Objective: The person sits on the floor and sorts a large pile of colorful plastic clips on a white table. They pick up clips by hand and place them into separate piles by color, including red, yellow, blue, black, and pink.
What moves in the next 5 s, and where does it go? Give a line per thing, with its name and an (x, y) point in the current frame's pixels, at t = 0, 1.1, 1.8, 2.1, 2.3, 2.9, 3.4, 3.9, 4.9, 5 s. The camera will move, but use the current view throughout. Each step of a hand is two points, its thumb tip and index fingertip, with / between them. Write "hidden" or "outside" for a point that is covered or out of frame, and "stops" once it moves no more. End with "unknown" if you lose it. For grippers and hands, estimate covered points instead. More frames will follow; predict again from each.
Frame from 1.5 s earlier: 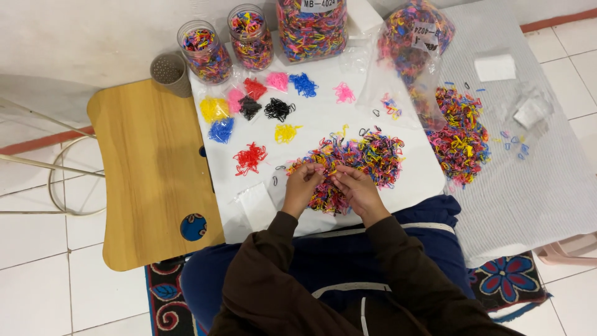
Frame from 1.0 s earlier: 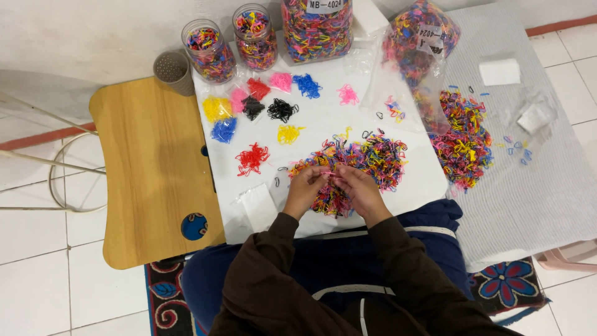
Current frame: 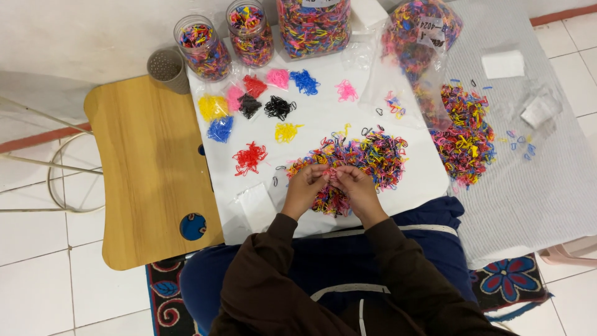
small bunch of pink clips: (330, 174) (352, 92) (346, 92) stops
black clip: hidden hidden hidden hidden (329, 177) (323, 152) (286, 102) hidden hidden hidden
left hand: (327, 176)/(327, 166) (318, 175)/(318, 166) (319, 170)/(316, 162) (324, 174)/(321, 167) (327, 181)/(324, 173) (320, 189)/(320, 181) (322, 196)/(322, 182) (322, 208)/(318, 200) (324, 219)/(301, 194) (325, 215)/(305, 197)
right hand: (336, 171)/(335, 167) (359, 87)/(357, 83) (337, 121)/(332, 120) (327, 179)/(328, 169) (332, 178)/(331, 171) (325, 153)/(325, 147) (289, 102)/(286, 96) (379, 148)/(378, 140) (356, 168)/(361, 149) (351, 170)/(349, 154)

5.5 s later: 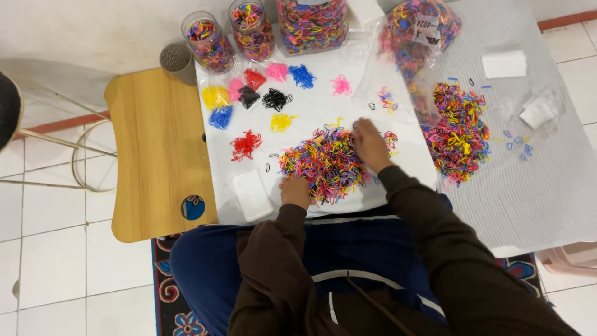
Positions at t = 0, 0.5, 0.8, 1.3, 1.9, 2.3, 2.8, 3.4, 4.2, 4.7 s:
right hand: (355, 134)/(354, 125) (358, 146)/(357, 142) (346, 138)/(343, 135) (358, 131)/(353, 126) (334, 168)/(328, 158) (354, 141)/(350, 133) (357, 140)/(351, 139) (357, 150)/(355, 146) (366, 133)/(356, 137) (359, 146)/(356, 139)

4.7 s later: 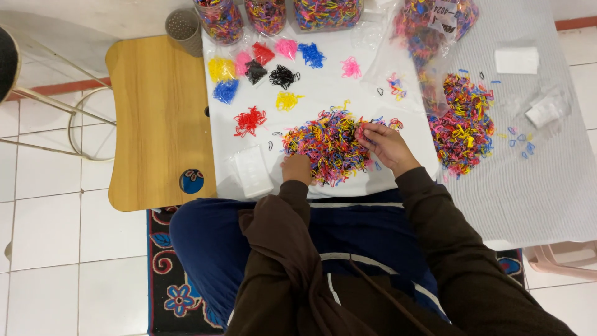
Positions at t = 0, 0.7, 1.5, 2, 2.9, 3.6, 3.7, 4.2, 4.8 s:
small bunch of black clips: (366, 132) (365, 127) (364, 133) (372, 129) (361, 124) (293, 77) (287, 74) stops
right hand: (365, 132)/(362, 125) (376, 120)/(368, 117) (363, 139)/(361, 131) (376, 132)/(374, 124) (364, 126)/(361, 121) (301, 69)/(295, 67) (292, 66)/(287, 64) (329, 130)/(325, 121) (325, 154)/(323, 140)

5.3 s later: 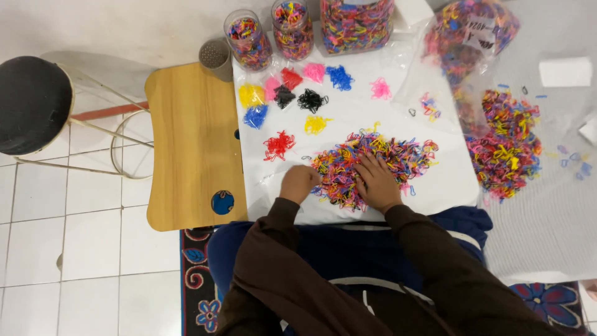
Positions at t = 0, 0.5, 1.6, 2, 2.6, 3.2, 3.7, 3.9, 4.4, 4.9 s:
black clip: (298, 163) (297, 158) (304, 158) (304, 158) (304, 109) hidden hidden hidden hidden hidden
black clip: (306, 158) (306, 158) (307, 159) (307, 158) (305, 109) hidden hidden hidden hidden hidden
left hand: (318, 179)/(319, 179) (300, 168)/(297, 169) (305, 161)/(303, 159) (302, 159)/(301, 159) (306, 111)/(302, 111) (313, 142)/(312, 134) (318, 166)/(317, 163) (322, 163)/(318, 160) (325, 161)/(326, 158) (335, 164)/(331, 160)

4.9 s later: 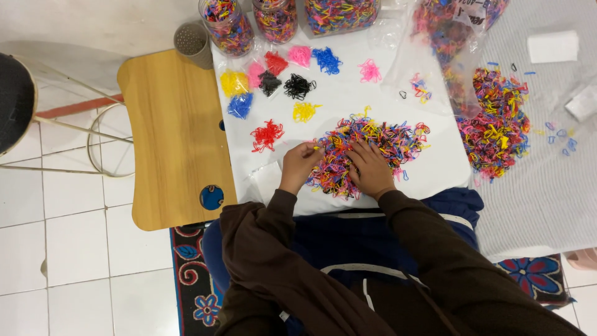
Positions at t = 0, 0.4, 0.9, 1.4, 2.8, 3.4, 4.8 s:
left hand: (326, 151)/(322, 147) (325, 151)/(321, 147) (317, 148)/(317, 145) (313, 153)/(314, 142) (320, 147)/(321, 143) (314, 145)/(318, 141) (320, 143)/(320, 143)

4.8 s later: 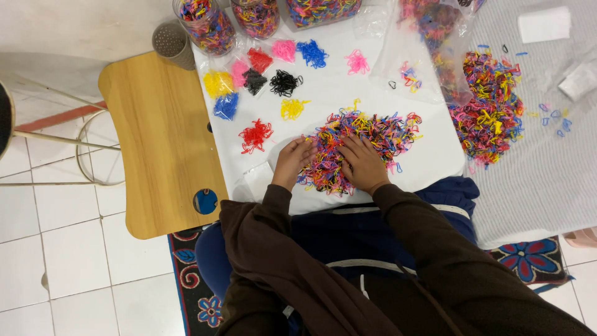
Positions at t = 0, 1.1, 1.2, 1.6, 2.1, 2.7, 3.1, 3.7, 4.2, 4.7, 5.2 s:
pile of mixed-color clips: (351, 149) (351, 149) (351, 149) (353, 151) (349, 150) (344, 156) (348, 151) (344, 152) (348, 158) (344, 157) (339, 156)
small bunch of yellow clips: (306, 142) (285, 117) (287, 118) (291, 111) stops
small cluster of mixed-color clips: (409, 77) (409, 77) (409, 77) (409, 77) (409, 77) (409, 77) (405, 75) (392, 125) hidden hidden hidden
black clip: (392, 84) (392, 84) (392, 84) (392, 84) (392, 84) (392, 84) (389, 84) (371, 96) stops
left hand: (310, 141)/(310, 141) (286, 122)/(281, 116) (288, 127)/(285, 120) (315, 166)/(311, 147) (318, 188)/(304, 165) (314, 191)/(306, 177) (319, 193)/(314, 180) (320, 194)/(317, 178) (322, 208)/(312, 179) (324, 202)/(314, 176) (324, 197)/(318, 172)
right hand: (342, 161)/(336, 147) (341, 161)/(336, 147) (342, 162)/(336, 147) (342, 162)/(337, 147) (339, 162)/(335, 147) (336, 130)/(334, 121) (393, 91)/(401, 68) (387, 137)/(388, 123) (391, 149)/(388, 135) (376, 133)/(374, 127) (366, 148)/(363, 140)

